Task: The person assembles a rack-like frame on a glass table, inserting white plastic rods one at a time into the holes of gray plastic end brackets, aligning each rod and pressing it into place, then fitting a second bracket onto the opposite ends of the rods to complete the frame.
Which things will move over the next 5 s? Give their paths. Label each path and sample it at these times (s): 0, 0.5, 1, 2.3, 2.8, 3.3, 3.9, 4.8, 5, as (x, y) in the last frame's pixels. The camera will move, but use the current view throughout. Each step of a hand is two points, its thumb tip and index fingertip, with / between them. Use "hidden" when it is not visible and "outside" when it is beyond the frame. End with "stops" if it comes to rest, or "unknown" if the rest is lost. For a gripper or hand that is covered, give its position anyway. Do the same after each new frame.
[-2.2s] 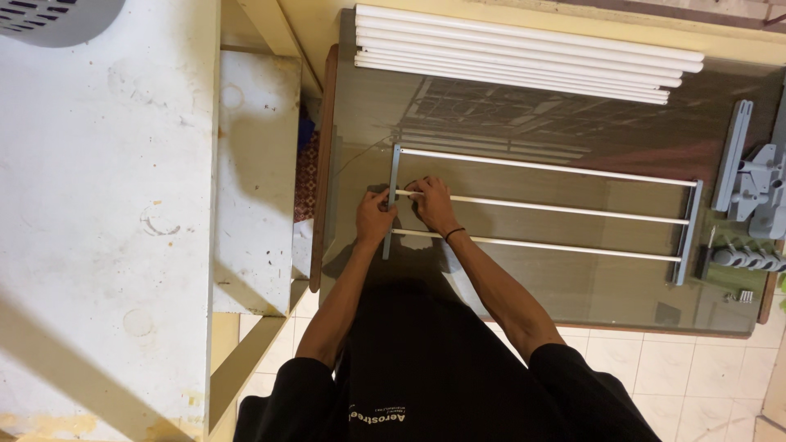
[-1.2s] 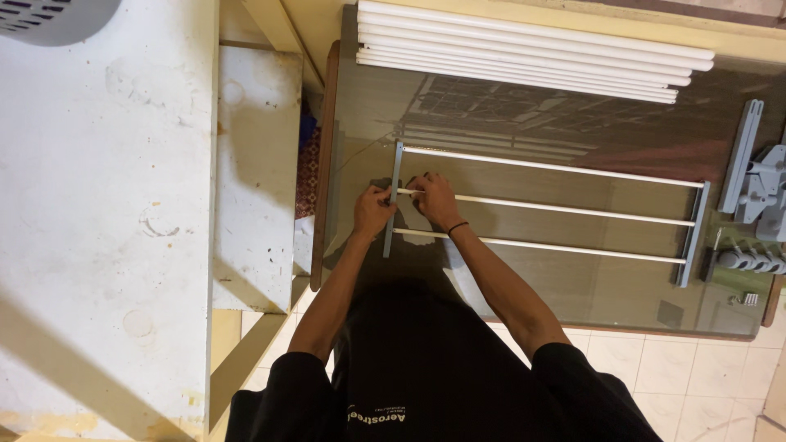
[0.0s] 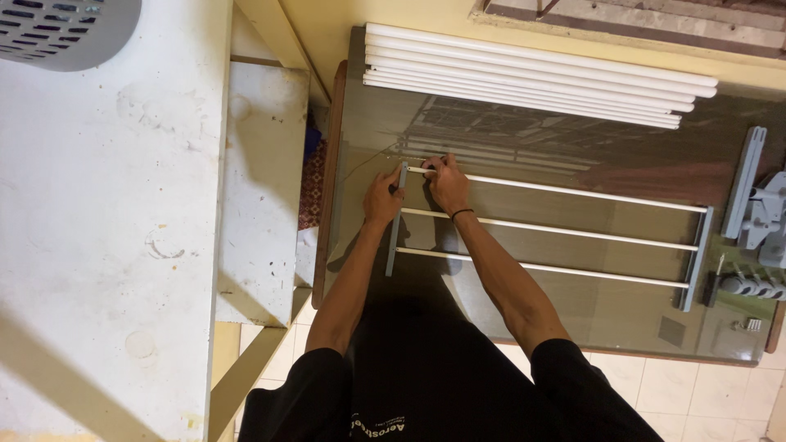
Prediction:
left hand: (403, 192)/(401, 164) (404, 191)/(400, 163) (403, 191)/(397, 164) (404, 191)/(400, 164) (404, 191)/(401, 164) (402, 210)/(398, 180) (395, 205)/(397, 180) stops
right hand: (428, 171)/(427, 167) (427, 173)/(427, 166) (430, 173)/(424, 164) (426, 171)/(424, 167) (426, 179)/(434, 163) (418, 214)/(417, 207) stops

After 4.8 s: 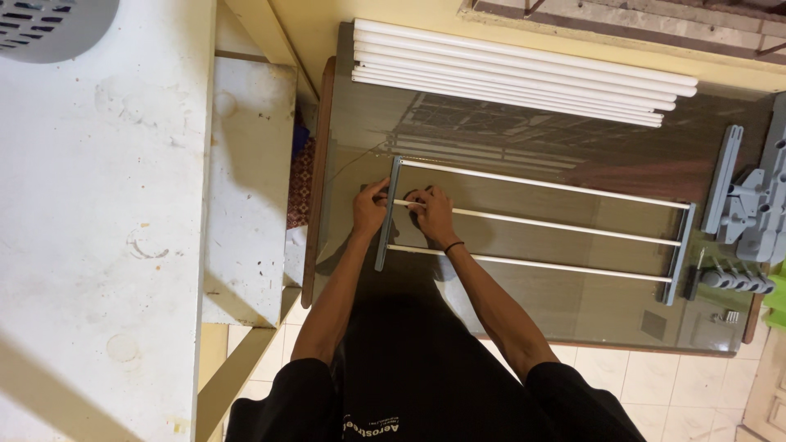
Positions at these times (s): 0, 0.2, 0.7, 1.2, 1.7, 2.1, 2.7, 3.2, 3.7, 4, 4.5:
left hand: (383, 202)/(388, 175) (384, 201)/(390, 175) (392, 198)/(390, 179) (392, 193)/(393, 156) (392, 191)/(393, 158) (392, 195)/(395, 160) (387, 262)/(383, 237) (387, 260)/(385, 239) (385, 256)/(382, 237) (378, 214)/(377, 197) (391, 216)/(388, 192)
right hand: (411, 204)/(410, 199) (410, 205)/(410, 200) (410, 204)/(411, 200) (423, 167)/(425, 154) (421, 165)/(421, 160) (419, 172)/(423, 158) (408, 255)/(403, 246) (406, 250)/(402, 243) (406, 253)/(403, 243) (421, 224)/(425, 212) (425, 206)/(421, 202)

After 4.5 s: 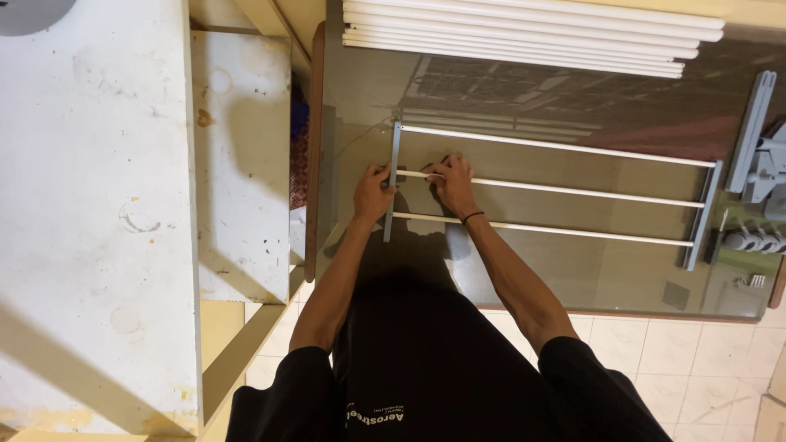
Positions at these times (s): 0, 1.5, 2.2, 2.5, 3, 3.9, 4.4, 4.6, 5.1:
rack frame of three white rods with gray end brackets: (550, 189) (550, 185) (551, 188) (549, 187) (547, 182) (551, 190) (542, 189) (542, 187) (552, 213)
left hand: (395, 189)/(392, 164) (404, 150)/(400, 125) (402, 152)/(401, 127) (405, 155)/(399, 124) (383, 185)/(384, 179) (390, 209)/(391, 197) (383, 168)/(387, 170) (390, 153)/(397, 151) (391, 135)/(414, 165)
right hand: (430, 177)/(425, 173) (436, 136)/(431, 129) (435, 136)/(428, 130) (435, 134)/(430, 127) (416, 224)/(419, 206) (419, 217)/(416, 212) (412, 224)/(412, 217) (413, 215)/(414, 206) (442, 138)/(451, 151)

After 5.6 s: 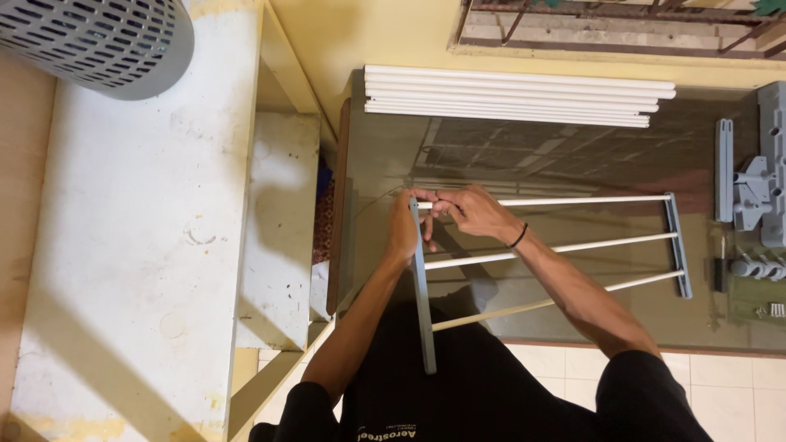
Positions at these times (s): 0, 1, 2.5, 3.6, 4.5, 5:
rack frame of three white rods with gray end brackets: (553, 249) (546, 255) (542, 236) (547, 218) (544, 224) (541, 226)
left hand: (407, 189)/(433, 200) (405, 209)/(422, 220) (399, 201)/(416, 231) (402, 197)/(424, 216) (404, 205)/(422, 235) (401, 208)/(419, 246)
right hand: (443, 204)/(442, 207) (428, 220)/(434, 229) (429, 239)/(440, 237) (441, 198)/(449, 184) (442, 264)/(450, 266) (432, 263)/(431, 275)

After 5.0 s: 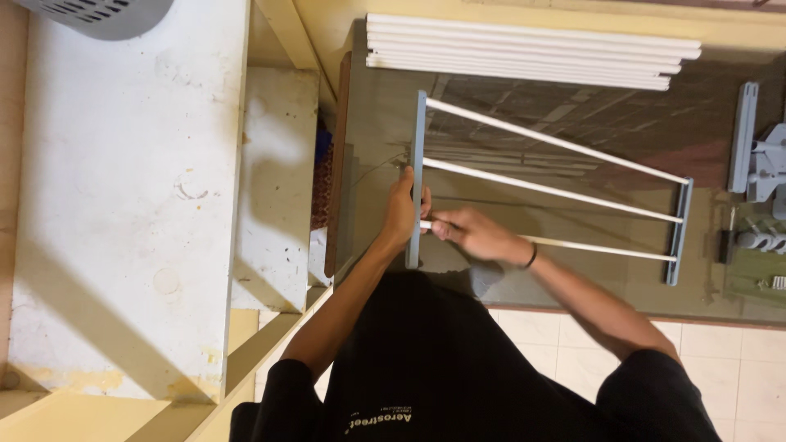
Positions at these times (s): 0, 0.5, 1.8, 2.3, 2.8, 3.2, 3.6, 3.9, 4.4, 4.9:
rack frame of three white rods with gray end brackets: (553, 192) (556, 204) (561, 157) (549, 149) (549, 158) (544, 165) (545, 164) (542, 169) (532, 195) (539, 211)
left hand: (407, 166)/(423, 207) (408, 170)/(417, 205) (415, 133)/(428, 167) (400, 137)/(420, 171) (402, 140)/(420, 175) (391, 147)/(409, 185) (393, 153)/(411, 189) (392, 154)/(413, 171) (386, 120)/(403, 140) (385, 134)/(407, 146)
right hand: (436, 226)/(434, 238) (436, 227)/(446, 255) (440, 200)/(446, 206) (436, 202)/(450, 200) (438, 192)/(444, 218) (426, 210)/(427, 216) (423, 208)/(433, 218) (424, 208)/(433, 225) (446, 162)/(446, 165) (424, 144)/(440, 167)

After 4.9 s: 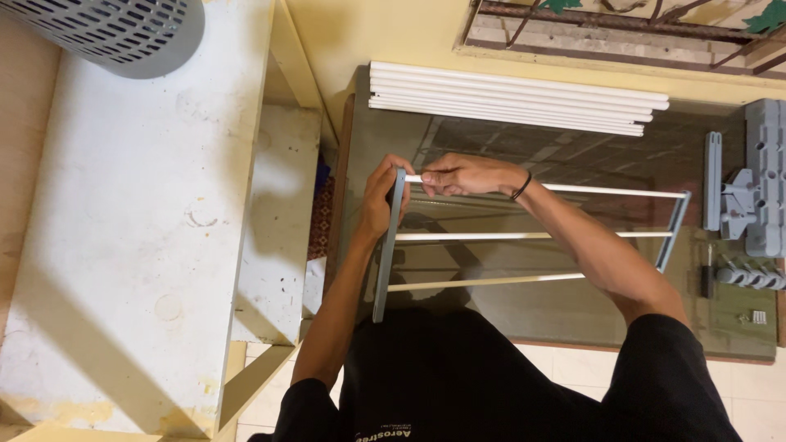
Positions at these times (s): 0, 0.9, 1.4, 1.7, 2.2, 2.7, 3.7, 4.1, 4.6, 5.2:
rack frame of three white rods with gray end brackets: (534, 236) (564, 277) (561, 278) (543, 260) (536, 258) (531, 231) (539, 222) (534, 221) (522, 222) (515, 222)
left hand: (389, 166)/(409, 177) (417, 177)/(430, 188) (423, 182)/(436, 194) (415, 158)/(429, 168) (411, 153)/(425, 165) (394, 171)/(410, 189) (400, 175)/(417, 198) (394, 171)/(405, 179) (379, 204)/(373, 193) (385, 203)/(366, 190)
right hand: (425, 174)/(440, 196) (443, 192)/(468, 210) (445, 194)/(477, 200) (439, 174)/(451, 188) (433, 232)/(439, 226) (430, 216)/(427, 208) (434, 213)/(435, 207) (443, 208)/(445, 189) (504, 267)/(516, 251) (527, 287)/(541, 266)

